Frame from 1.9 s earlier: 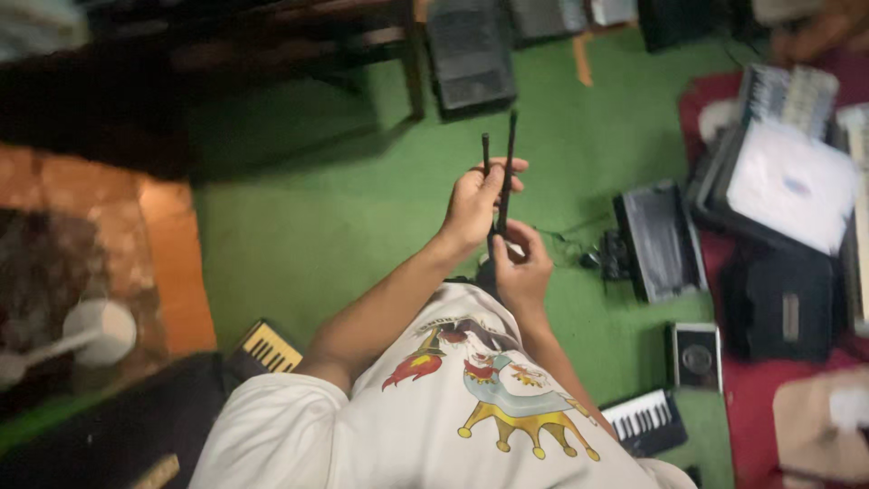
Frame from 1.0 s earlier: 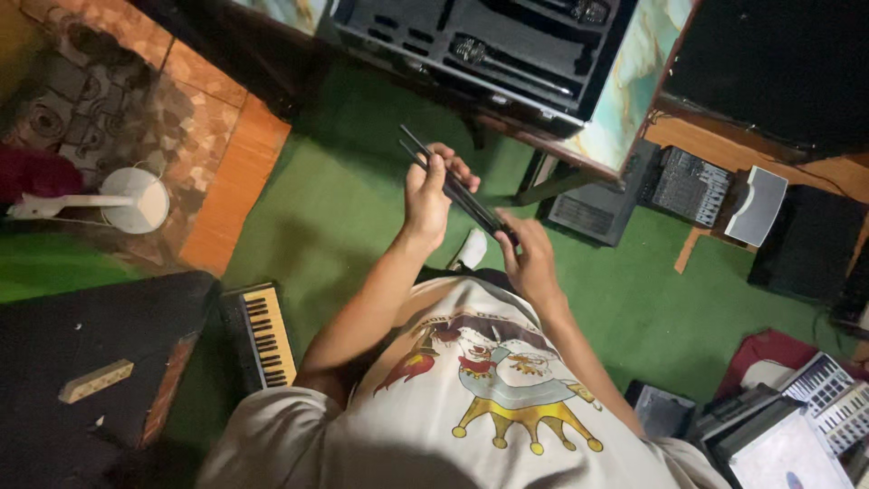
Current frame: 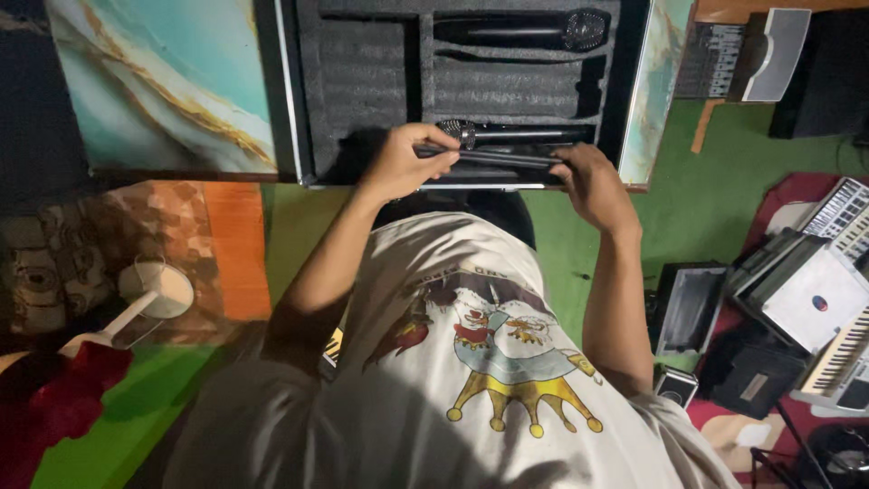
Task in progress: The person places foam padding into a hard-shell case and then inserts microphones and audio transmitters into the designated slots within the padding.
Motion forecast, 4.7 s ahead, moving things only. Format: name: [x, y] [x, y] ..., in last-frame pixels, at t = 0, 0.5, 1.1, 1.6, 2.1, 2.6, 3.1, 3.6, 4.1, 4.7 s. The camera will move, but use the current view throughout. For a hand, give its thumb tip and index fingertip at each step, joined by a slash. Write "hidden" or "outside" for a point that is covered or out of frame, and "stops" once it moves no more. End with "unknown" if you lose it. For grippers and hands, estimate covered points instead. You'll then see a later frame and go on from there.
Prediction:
pair of black rod antennas: [492, 159] [505, 172] [511, 171] stops
left hand: [454, 157]/[455, 147] [450, 178]/[453, 165] [455, 165]/[451, 172] [444, 158]/[448, 162] [449, 160]/[451, 162] [445, 157]/[448, 161] [463, 168]/[456, 168] [480, 175]/[459, 173] [486, 178]/[450, 173] [472, 177]/[452, 178]
right hand: [554, 170]/[558, 154] [560, 171]/[556, 157] [566, 171]/[563, 154] [567, 171]/[562, 151] [569, 169]/[570, 150] [567, 166]/[564, 150] [574, 152]/[580, 156] [560, 168]/[566, 172] [544, 169]/[562, 158] [533, 186]/[543, 164]

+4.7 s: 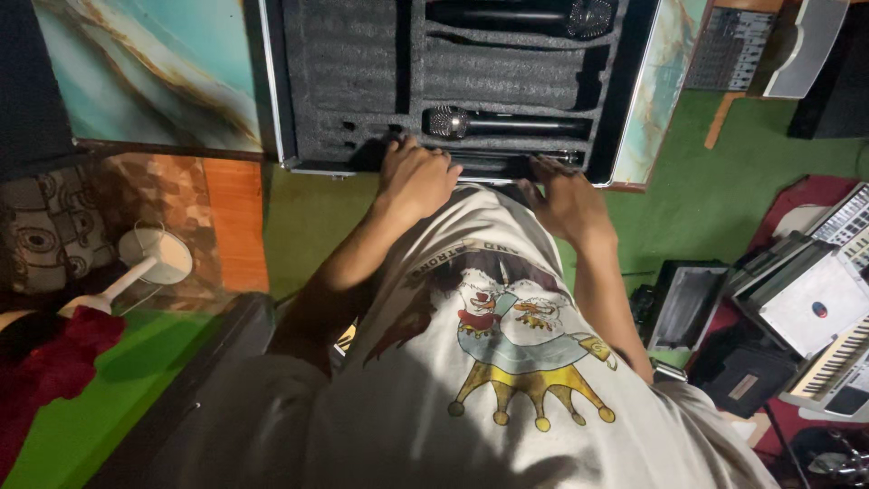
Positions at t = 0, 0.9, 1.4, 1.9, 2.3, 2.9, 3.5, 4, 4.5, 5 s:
left hand: [460, 167]/[442, 166] [467, 184]/[481, 166] [521, 266]/[548, 256] [562, 403]/[578, 396] [577, 458]/[596, 460] outside [683, 419]/[683, 413] [631, 332]/[631, 326] [629, 291]/[638, 290] [622, 283]/[636, 281]
right hand: [522, 181]/[536, 157] [496, 201]/[512, 172] [535, 276]/[550, 259] [555, 411]/[573, 402] [573, 461]/[587, 458] outside [682, 431]/[686, 427] [642, 339]/[644, 335] [610, 299]/[610, 301] [613, 299]/[613, 298]

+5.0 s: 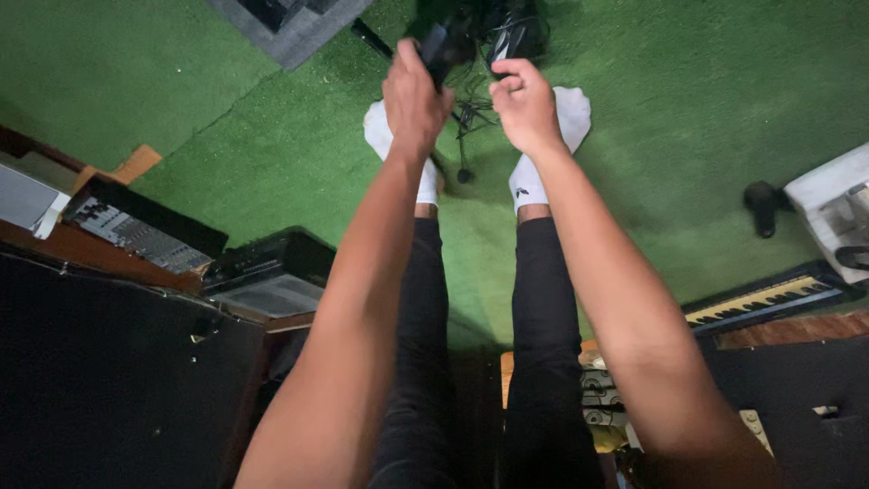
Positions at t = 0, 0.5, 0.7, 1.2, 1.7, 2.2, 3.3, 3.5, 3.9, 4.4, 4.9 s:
black bodypack transmitter with lapel mic cable: [440, 49] [486, 172] [524, 277] outside hidden outside outside outside outside outside outside
left hand: [442, 90]/[412, 47] [510, 198]/[459, 159] [551, 303]/[495, 247] outside unknown
right hand: [492, 88]/[495, 69] [522, 137]/[508, 130] [569, 226]/[540, 218] outside unknown

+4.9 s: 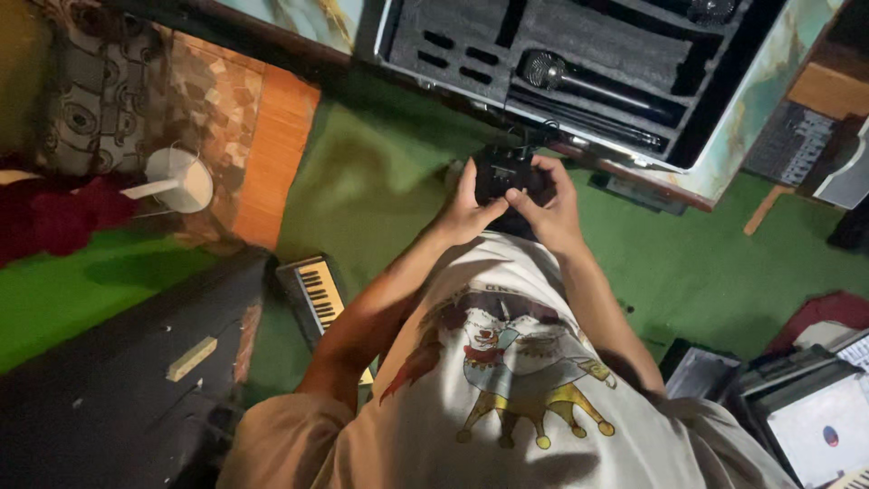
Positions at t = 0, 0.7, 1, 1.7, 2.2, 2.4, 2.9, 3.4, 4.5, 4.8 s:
black bodypack transmitter with lapel mic cable: [501, 175] [509, 76] [508, 42] [532, 14] [654, 36] [666, 31] [602, 24] outside outside outside
left hand: [509, 197]/[498, 157] [515, 111]/[497, 73] [506, 85]/[497, 30] [520, 58]/[527, 11] [610, 52]/[652, 16] [616, 45]/[662, 13] [567, 57]/[595, 12] [475, 6]/outside outside outside
right hand: [511, 193]/[527, 161] [526, 103]/[534, 72] [517, 84]/[541, 44] [541, 52]/[564, 44] [650, 79]/[650, 84] [660, 76]/[658, 85] [605, 63]/[625, 61] [503, 2]/outside [488, 9]/outside [488, 8]/outside

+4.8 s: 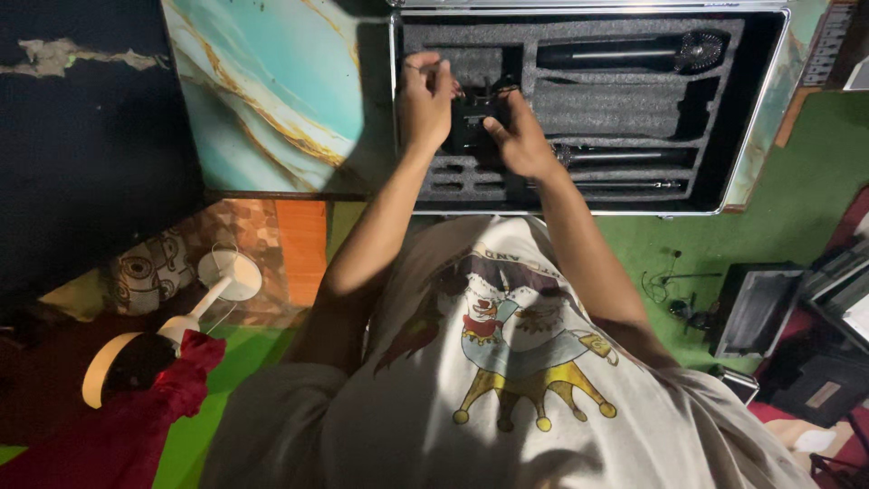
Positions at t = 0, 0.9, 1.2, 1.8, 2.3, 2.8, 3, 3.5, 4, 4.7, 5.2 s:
black bodypack transmitter with lapel mic cable: [471, 124] [468, 113] [466, 114] [462, 111] [456, 111] [444, 102] [442, 110] [442, 110] [442, 110] hidden hidden
left hand: [446, 63]/[437, 58] [461, 68]/[443, 41] [452, 83]/[447, 63] [450, 116]/[439, 80] [441, 128]/[444, 89] [465, 152]/[458, 107] [479, 167]/[476, 133] [507, 189]/[509, 168] [562, 270]/[566, 263] [634, 400]/[638, 392] [684, 446]/[684, 440]
right hand: [485, 121]/[492, 102] [479, 112]/[486, 89] [473, 112]/[479, 93] [459, 112]/[472, 84] [477, 123]/[473, 101] [482, 137]/[483, 128] [488, 156]/[491, 147] [513, 178]/[513, 175] [575, 265]/[564, 266] [625, 390]/[625, 384] [666, 431]/[662, 425]

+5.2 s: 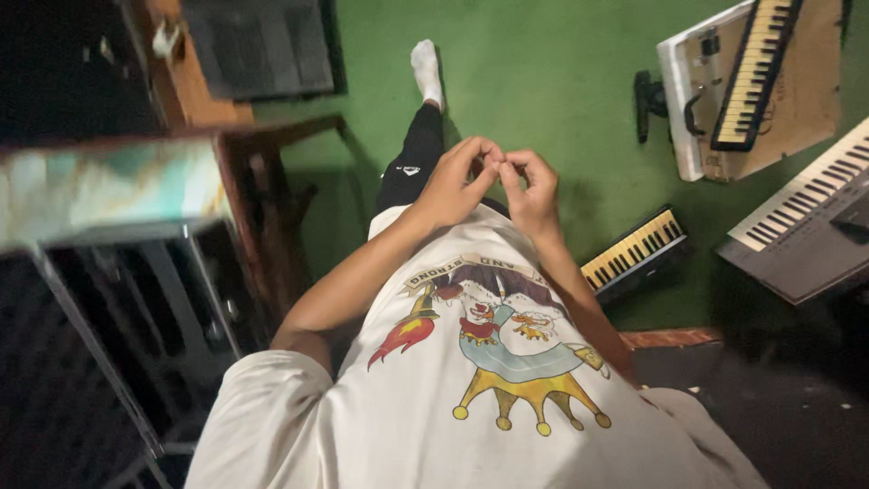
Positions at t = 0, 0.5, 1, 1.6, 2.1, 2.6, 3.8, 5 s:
black power adapter with wrapped cord: outside outside outside outside hidden hidden outside [434, 169]
left hand: [497, 164]/[495, 157] outside outside outside outside unknown
right hand: [503, 163]/[503, 160] outside outside outside outside outside outside [443, 147]/[413, 156]

